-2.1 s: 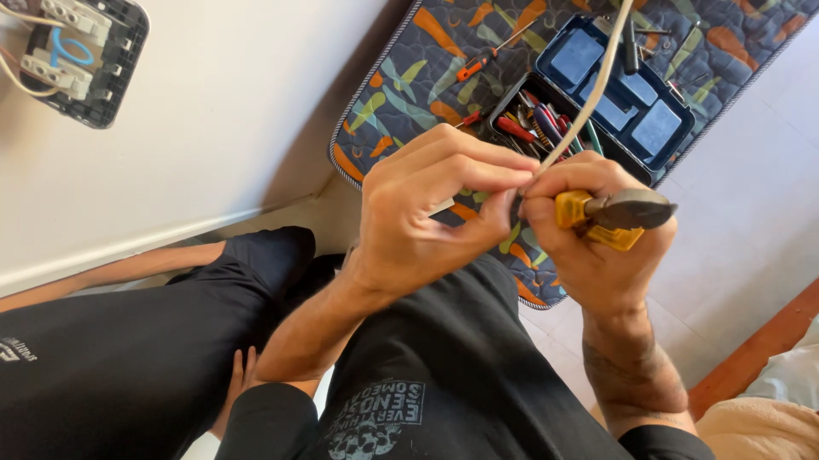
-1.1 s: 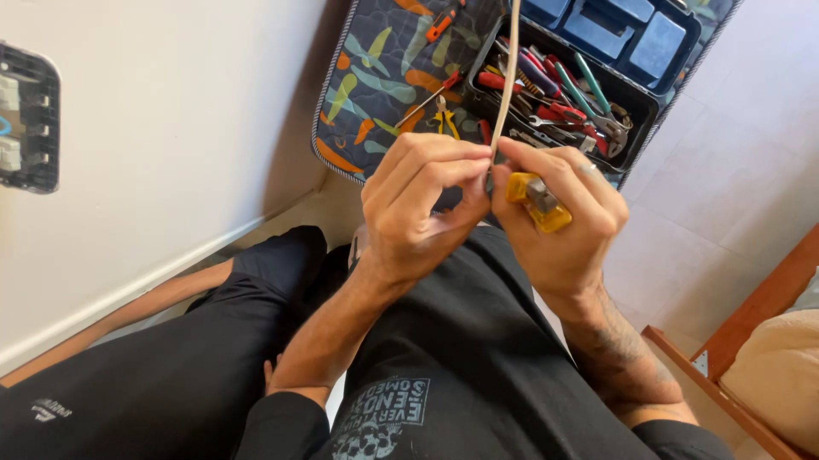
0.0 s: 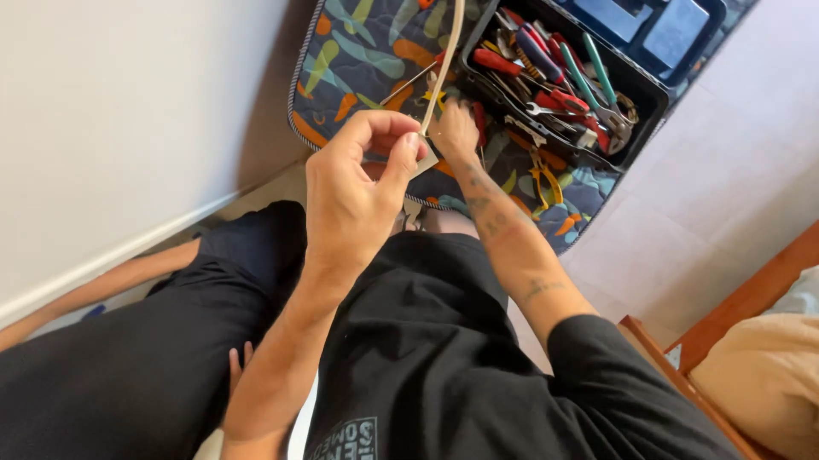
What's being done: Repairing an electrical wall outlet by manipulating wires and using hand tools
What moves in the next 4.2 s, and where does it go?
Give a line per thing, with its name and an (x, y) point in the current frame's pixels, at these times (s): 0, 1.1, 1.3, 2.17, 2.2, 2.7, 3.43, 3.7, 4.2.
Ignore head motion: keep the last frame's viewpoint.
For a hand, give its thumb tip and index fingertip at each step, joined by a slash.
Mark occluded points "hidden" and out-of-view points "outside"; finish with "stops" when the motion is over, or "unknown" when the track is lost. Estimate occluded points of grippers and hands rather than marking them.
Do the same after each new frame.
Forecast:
white electrical cable: (447, 61) (516, 67) (515, 76) (511, 100) (513, 100) (508, 95) (420, 62) (432, 84) (447, 82)
yellow and black cutting pliers: (435, 97) (498, 179) (504, 181) (502, 187) (504, 187) (502, 183) (523, 202) (483, 162) hidden
left hand: (412, 133)/(415, 123) (483, 141)/(488, 125) (487, 147)/(493, 127) (486, 157)/(490, 139) (486, 157)/(489, 138) (479, 147)/(482, 135) (405, 85)/(397, 81) (411, 119)/(406, 114) (416, 146)/(404, 139)
right hand: (431, 114)/(447, 102) (480, 197)/(492, 180) (484, 194)/(503, 188) (481, 193)/(502, 185) (482, 192)/(502, 184) (483, 189)/(506, 185) (505, 211)/(527, 198) (473, 177)/(500, 165) (433, 134)/(468, 102)

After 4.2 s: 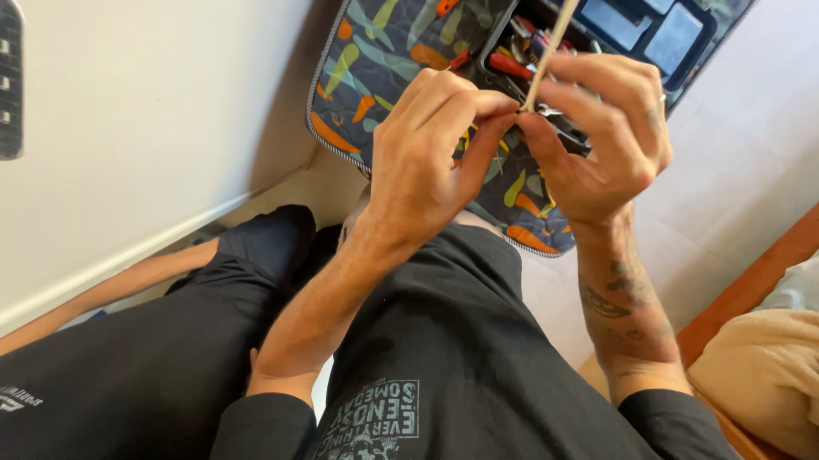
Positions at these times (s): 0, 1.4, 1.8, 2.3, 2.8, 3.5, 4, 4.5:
white electrical cable: (552, 49) outside outside outside outside outside outside outside
left hand: (508, 113)/(505, 103) (503, 125)/(488, 109) (510, 129)/(512, 106) (522, 132)/(514, 116) (543, 128)/(546, 115) (647, 177)/(656, 164) (621, 162)/(618, 146) (537, 57)/(536, 61)
right hand: (522, 103)/(570, 68) (521, 114)/(543, 107) (533, 104)/(556, 100) (533, 126)/(570, 120) (555, 120)/(599, 129) (619, 180)/(662, 199) (609, 139)/(641, 163) (542, 93)/(563, 113)

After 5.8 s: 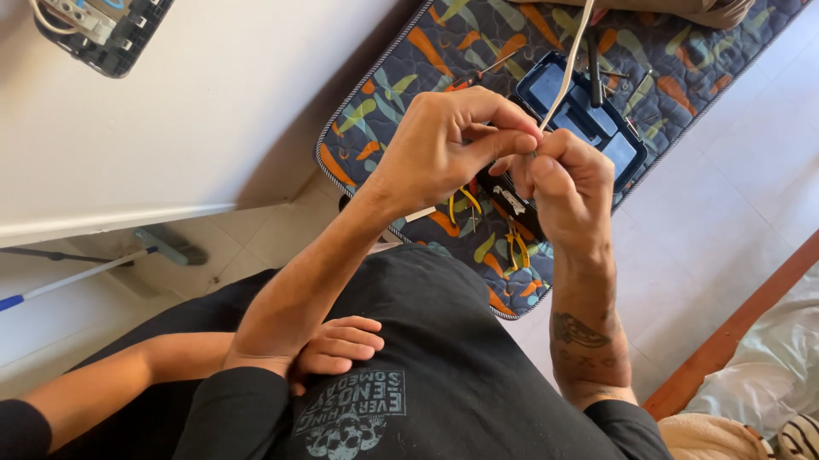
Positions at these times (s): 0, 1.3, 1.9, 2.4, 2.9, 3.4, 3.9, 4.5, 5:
white electrical cable: (569, 66) (531, 80) (627, 86) (589, 62) (640, 88) (665, 48) (758, 1) (735, 27) (677, 75)
yellow and black cutting pliers: (462, 199) (462, 199) (485, 199) (495, 199) (781, 228) (735, 274) (742, 211) (679, 203) (664, 194)
left hand: (526, 142)/(534, 129) (510, 89)/(511, 94) (568, 137)/(568, 143) (555, 115)/(561, 128) (629, 174)/(654, 163) (655, 223)/(713, 227) (703, 184)/(747, 163) (690, 168)/(725, 156) (674, 167)/(688, 156)
right hand: (536, 157)/(532, 180) (518, 154)/(505, 158) (431, 172)/(450, 145) (493, 198)/(470, 195) (702, 159)/(777, 140) (624, 213)/(681, 191) (656, 190)/(678, 202) (635, 188)/(642, 203) (618, 186)/(628, 185)

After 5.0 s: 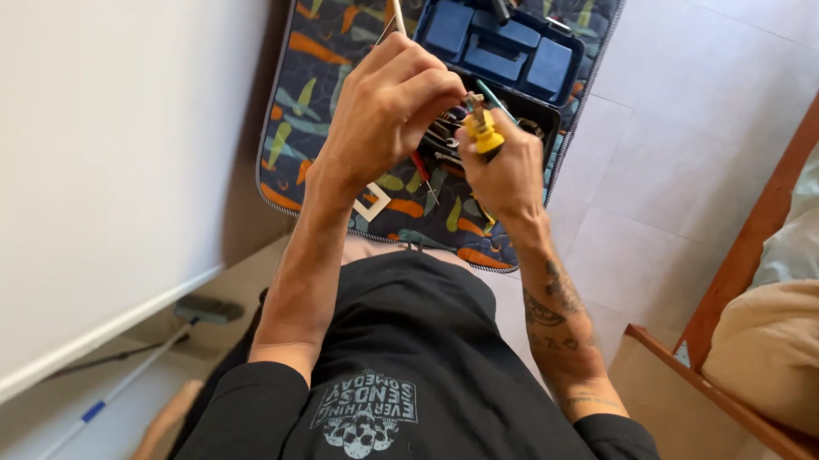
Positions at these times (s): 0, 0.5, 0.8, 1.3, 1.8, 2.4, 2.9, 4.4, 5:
white electrical cable: (398, 19) (391, 45) (341, 22) (110, 133) outside outside outside outside outside
yellow and black cutting pliers: (482, 128) (491, 185) (463, 179) (452, 210) stops
left hand: (458, 105)/(458, 92) (432, 88)/(424, 78) (373, 90)/(367, 82) (187, 223)/(166, 232) (94, 273)/(54, 276) (65, 321)/(32, 322) (58, 320)/outside (43, 292)/(115, 293) (7, 308)/outside
right hand: (459, 130)/(472, 123) (488, 202)/(489, 203) (458, 171)/(465, 151) (188, 247)/(151, 206) (58, 277)/(34, 282) (68, 267)/(49, 269) (95, 230)/(76, 229) (68, 268)/(17, 275) outside

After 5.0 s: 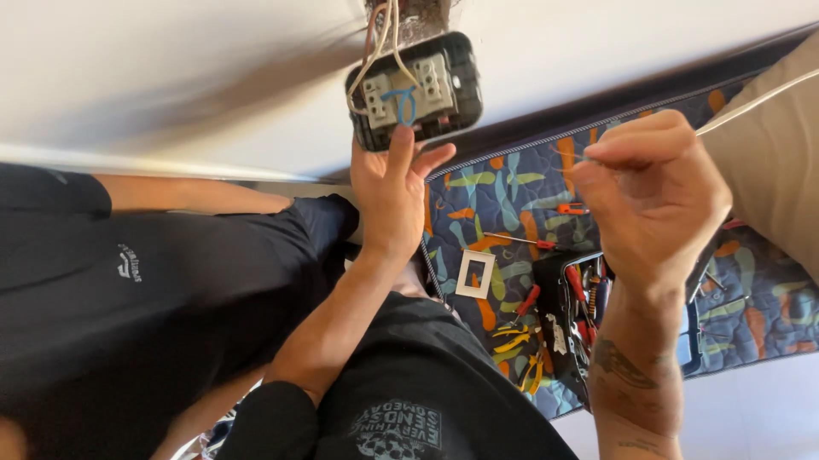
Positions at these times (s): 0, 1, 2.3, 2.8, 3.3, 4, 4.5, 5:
white electrical cable: (752, 103) outside outside (556, 72) (525, 89) (550, 122) (561, 119) (576, 113)
black outlet frame with white terminals: (415, 92) (451, 134) (426, 99) (403, 98) stops
left hand: (409, 127)/(390, 92) (422, 177)/(442, 150) (432, 159)/(424, 129) (465, 195)/(451, 168) (443, 186)/(419, 169) (484, 206)/(477, 175) (478, 210)/(461, 196) (462, 198)/(469, 212)
right hand: (581, 159)/(602, 156) (488, 115)/(497, 90) (523, 101)/(530, 92) (487, 184)/(491, 172) (477, 189)/(476, 163) (506, 188)/(519, 179) (503, 195)/(512, 190) (489, 193)/(504, 190)

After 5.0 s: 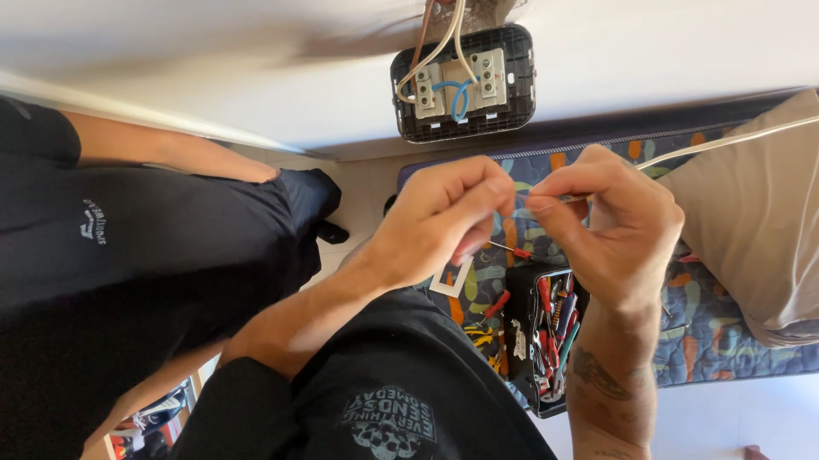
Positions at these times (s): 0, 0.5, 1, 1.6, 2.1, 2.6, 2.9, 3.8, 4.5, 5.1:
white electrical cable: (717, 143) (722, 118) (726, 108) hidden hidden hidden (770, 259) (781, 148) stops
black outlet frame with white terminals: (463, 84) (463, 84) (471, 93) (460, 97) (460, 97) (460, 97) (460, 97) (507, 108) (537, 109) (525, 116)
red screwdriver with black end cap: (495, 305) (495, 305) (495, 305) (495, 305) (495, 305) (520, 314) (525, 210) (488, 98) (527, 115) (465, 123)
left hand: (507, 198)/(509, 214) (475, 108)/(444, 78) (468, 113)/(450, 117) (462, 176)/(454, 170) (525, 268)/(508, 269) (531, 323)/(521, 311) (549, 237)/(551, 175) (541, 128)/(492, 39) (563, 125)/(604, 57) (536, 146)/(474, 51)
right hand: (530, 198)/(546, 197) (547, 105)/(578, 123) (539, 90)/(563, 117) (672, 222)/(687, 233) unknown

